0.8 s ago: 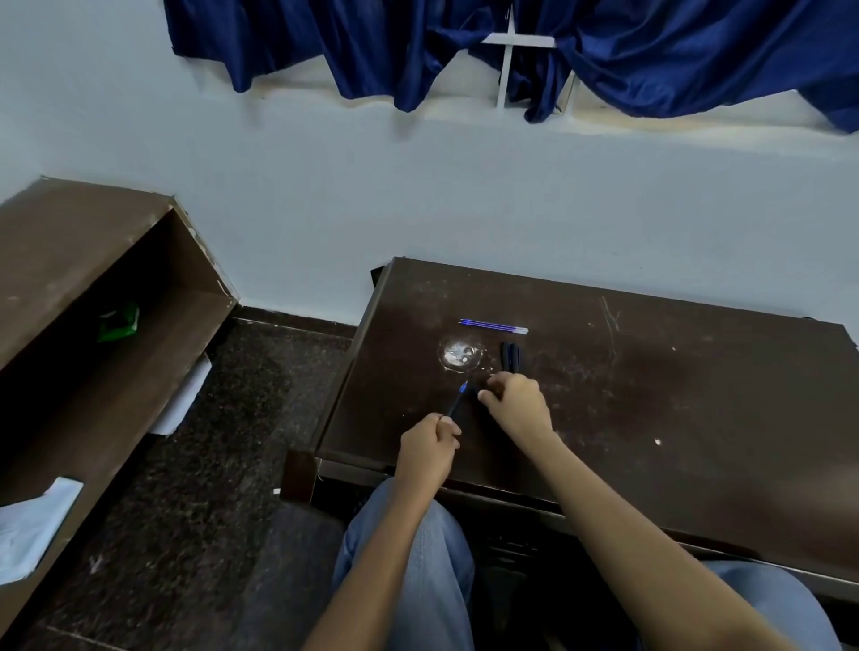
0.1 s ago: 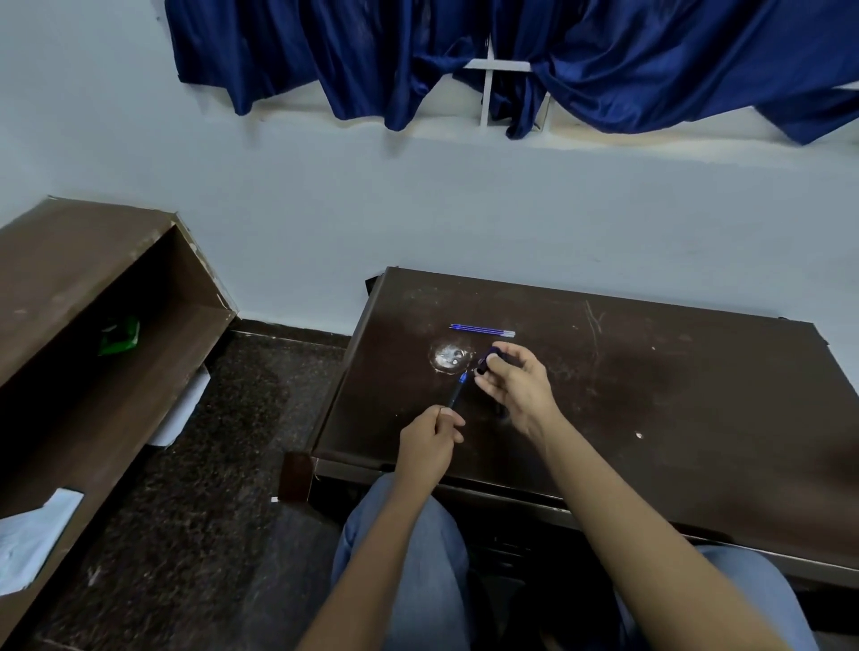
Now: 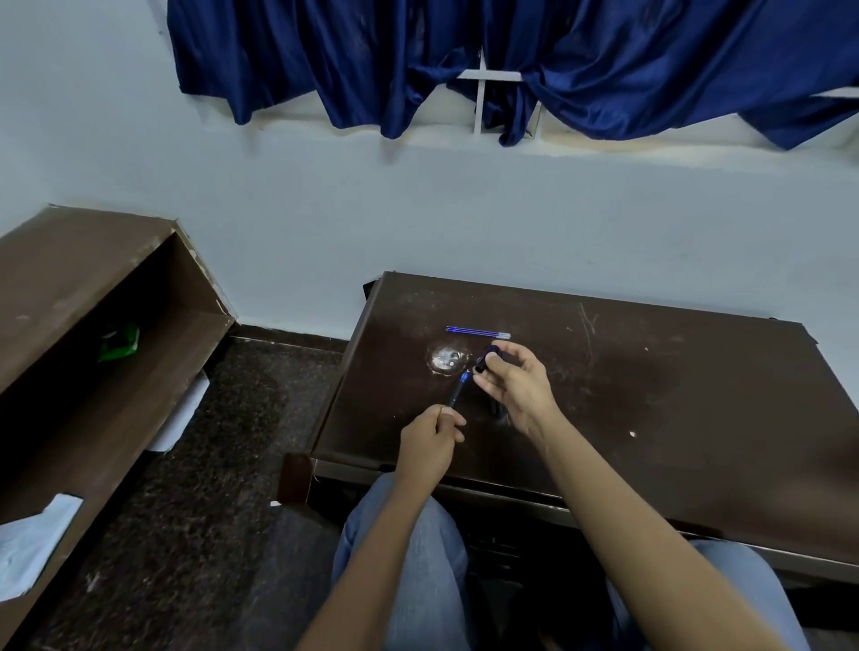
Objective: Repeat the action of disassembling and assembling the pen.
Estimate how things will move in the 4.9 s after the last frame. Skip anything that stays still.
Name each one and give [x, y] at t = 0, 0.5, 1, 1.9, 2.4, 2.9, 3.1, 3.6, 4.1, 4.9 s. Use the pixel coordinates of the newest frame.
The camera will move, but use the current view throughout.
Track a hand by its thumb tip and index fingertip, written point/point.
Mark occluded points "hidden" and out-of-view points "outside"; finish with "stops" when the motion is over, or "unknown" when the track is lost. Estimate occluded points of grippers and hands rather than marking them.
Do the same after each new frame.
dark pen with blue tip: [454, 400] [465, 406] [468, 409] [479, 367] [482, 371] [477, 370] [462, 368] [453, 366] [452, 370] [451, 377]
dark pen cap: [486, 360] [487, 366] [482, 385] [479, 351] [483, 354] [479, 353] [464, 352] [454, 350] stops
dark capped pen: [490, 366] [490, 366] [490, 366] [490, 366] [493, 369] [486, 368] [471, 367] [460, 366] [465, 356] [458, 378]
dark capped pen: [499, 365] [499, 365] [499, 365] [499, 365] [499, 366] [492, 367] [476, 365] [467, 364] [470, 362] [466, 378]
bunch of blue pen refills: [478, 332] [478, 332] [478, 332] [478, 332] [478, 332] [478, 332] [478, 332] [478, 332] [475, 330] [518, 372]
left hand: [444, 411]/[464, 420] [455, 412]/[476, 422] [461, 412]/[471, 427] [476, 365]/[473, 367] [480, 368]/[473, 359] [475, 366]/[469, 356] [460, 366]/[454, 354] [449, 364]/[445, 357] [456, 344]/[451, 337] [510, 379]/[510, 368]
right hand: [487, 358]/[492, 346] [484, 369]/[487, 353] [476, 392]/[487, 377] [503, 378]/[511, 357] [498, 377]/[507, 358] [490, 378]/[495, 360] [476, 378]/[481, 358] [463, 374]/[472, 357] [488, 327]/[482, 318] [524, 378]/[523, 377]

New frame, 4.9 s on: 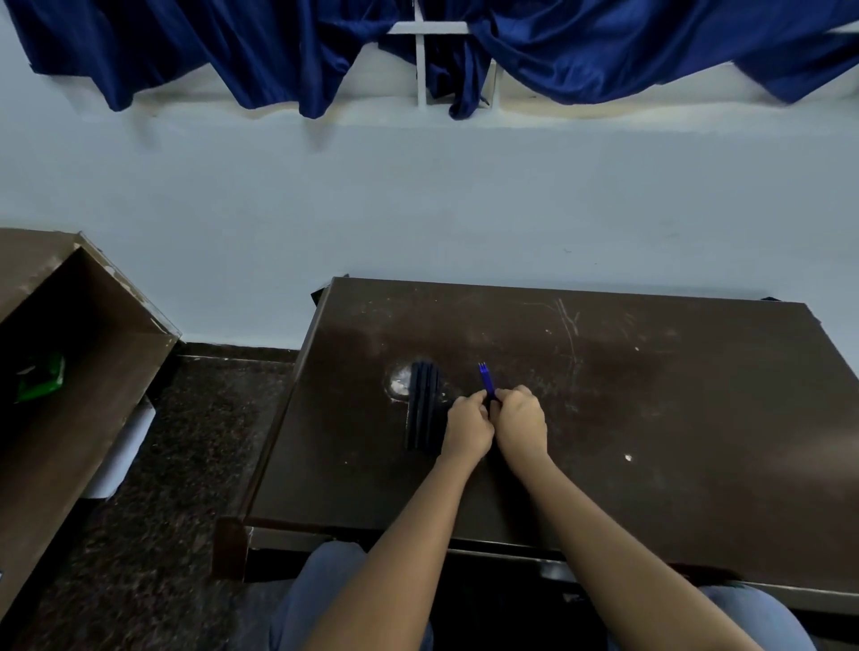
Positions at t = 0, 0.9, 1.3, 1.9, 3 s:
left hand: [481, 404]/[482, 388] [488, 418]/[492, 395] [509, 447]/[496, 401] [501, 446]/[495, 395] [500, 443]/[494, 395]

